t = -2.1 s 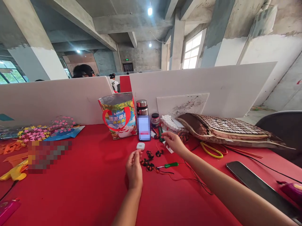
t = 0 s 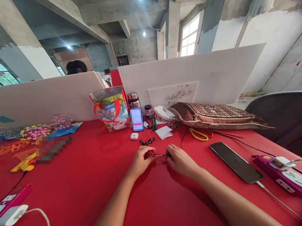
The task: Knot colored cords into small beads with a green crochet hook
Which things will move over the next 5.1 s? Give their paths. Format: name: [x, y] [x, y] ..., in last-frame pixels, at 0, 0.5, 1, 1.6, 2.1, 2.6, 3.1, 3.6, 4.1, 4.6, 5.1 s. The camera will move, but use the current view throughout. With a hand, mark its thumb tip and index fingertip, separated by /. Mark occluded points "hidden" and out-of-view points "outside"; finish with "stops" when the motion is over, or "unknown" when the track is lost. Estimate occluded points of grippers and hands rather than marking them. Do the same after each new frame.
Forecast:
green crochet hook: [167, 155] [167, 154] [168, 153] [169, 151] [170, 151] [163, 147] [167, 149] [164, 151] [168, 154] [169, 139] [174, 149]
red and black cord strand with bead: [159, 161] [159, 161] [159, 161] [159, 161] [159, 161] [154, 143] [155, 148] [154, 149] [154, 152] [156, 151] [160, 151]
bunch of dark knotted beads: [148, 154] [148, 158] [146, 153] [148, 142] stops
left hand: [156, 156]/[156, 151] [151, 162]/[154, 158] [151, 153]/[153, 149] [153, 140]/[151, 136] [147, 148]/[148, 144] [141, 135]/[153, 137] [154, 145]/[154, 142] [156, 147]/[154, 148] [157, 147]/[154, 148] [158, 148]/[155, 150] [162, 150]/[163, 152]
right hand: [172, 158]/[168, 157] [171, 156]/[170, 157] [171, 155]/[170, 156] [173, 155]/[171, 154] [173, 155]/[171, 155] [164, 150]/[162, 152] [163, 150]/[169, 156] [160, 154]/[166, 161] [165, 155]/[160, 151] [174, 140]/[163, 140] [160, 147]/[158, 148]

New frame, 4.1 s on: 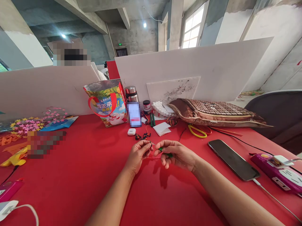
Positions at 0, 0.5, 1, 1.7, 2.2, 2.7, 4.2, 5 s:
green crochet hook: [165, 151] [167, 135] [172, 146] [179, 139] [178, 140] [173, 145] [173, 142] [175, 140]
red and black cord strand with bead: [151, 148] [152, 147] [156, 148] [160, 146] [158, 147] [154, 148] [163, 147] [156, 146]
left hand: [153, 144]/[150, 145] [155, 145]/[152, 147] [159, 147]/[160, 149] [151, 143]/[152, 145] [151, 140]/[159, 144] [153, 144]/[154, 139] [171, 161]/[176, 159] [151, 141]/[150, 136]
right hand: [162, 151]/[157, 148] [172, 137]/[160, 136] [157, 144]/[155, 144] [168, 136]/[163, 135] [166, 139]/[162, 137] [160, 146]/[156, 145] [162, 143]/[163, 139] [164, 141]/[164, 138]

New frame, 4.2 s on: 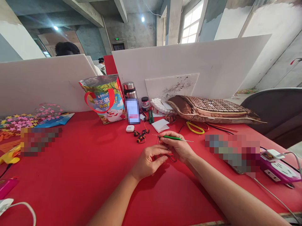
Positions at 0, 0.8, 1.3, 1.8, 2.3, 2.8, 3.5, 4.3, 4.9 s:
green crochet hook: [172, 137] [174, 136] [173, 137] [171, 140] [169, 141] [168, 141] [170, 140] [168, 145] [167, 148]
red and black cord strand with bead: [162, 143] [155, 142] [156, 142] [156, 142] [156, 141] [155, 142] [153, 142] [156, 144] [152, 148]
left hand: [169, 157]/[174, 154] [149, 138]/[148, 132] [152, 139]/[152, 140] [155, 140]/[150, 142] [155, 141]/[155, 143] [157, 140]/[153, 139] [156, 141]/[152, 140] [159, 143]/[159, 141] [146, 132]/[146, 135]
right hand: [161, 138]/[161, 136] [162, 137]/[162, 134] [162, 138]/[161, 134] [159, 140]/[158, 137] [158, 140]/[158, 138] [157, 139]/[156, 138] [158, 139]/[155, 136] [158, 140]/[158, 141] [155, 144]/[156, 145]

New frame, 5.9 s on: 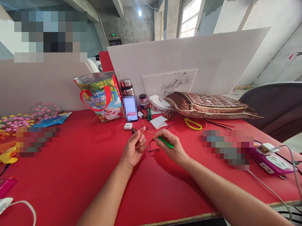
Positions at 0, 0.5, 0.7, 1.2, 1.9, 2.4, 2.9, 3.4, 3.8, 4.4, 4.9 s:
left hand: [142, 129]/[145, 129] [142, 130]/[144, 141] [143, 130]/[146, 129] [146, 131]/[148, 129] [151, 138]/[152, 133] [150, 139]/[153, 131] [151, 137]/[155, 131] [151, 136]/[152, 130] [155, 141]/[154, 144] [157, 144]/[153, 146] [154, 142]/[150, 143]
right hand: [155, 139]/[155, 140] [154, 139]/[155, 140] [154, 139]/[155, 140] [155, 139]/[154, 140] [151, 142]/[151, 142] [149, 143]/[152, 145] [149, 141]/[152, 143] [149, 140]/[153, 140] [153, 141]/[156, 138] stops

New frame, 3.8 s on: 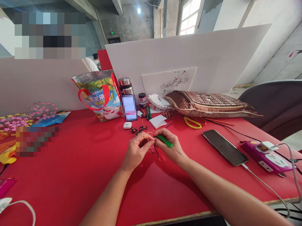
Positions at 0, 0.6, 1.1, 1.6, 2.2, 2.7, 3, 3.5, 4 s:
left hand: [154, 140]/[153, 143] [156, 144]/[152, 145] [153, 142]/[149, 142] [151, 139]/[149, 135] [145, 133]/[150, 133] [155, 138]/[151, 129] stops

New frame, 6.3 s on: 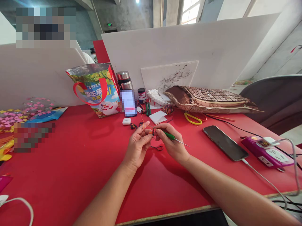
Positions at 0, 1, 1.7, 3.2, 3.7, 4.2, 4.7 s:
left hand: [154, 134]/[149, 122] [154, 133]/[148, 121] [152, 133]/[143, 116] [153, 135]/[150, 123] [150, 134]/[149, 122] stops
right hand: [157, 130]/[155, 130] [156, 131]/[155, 127] [159, 128]/[157, 126] [161, 127]/[161, 129] [162, 128]/[165, 131] stops

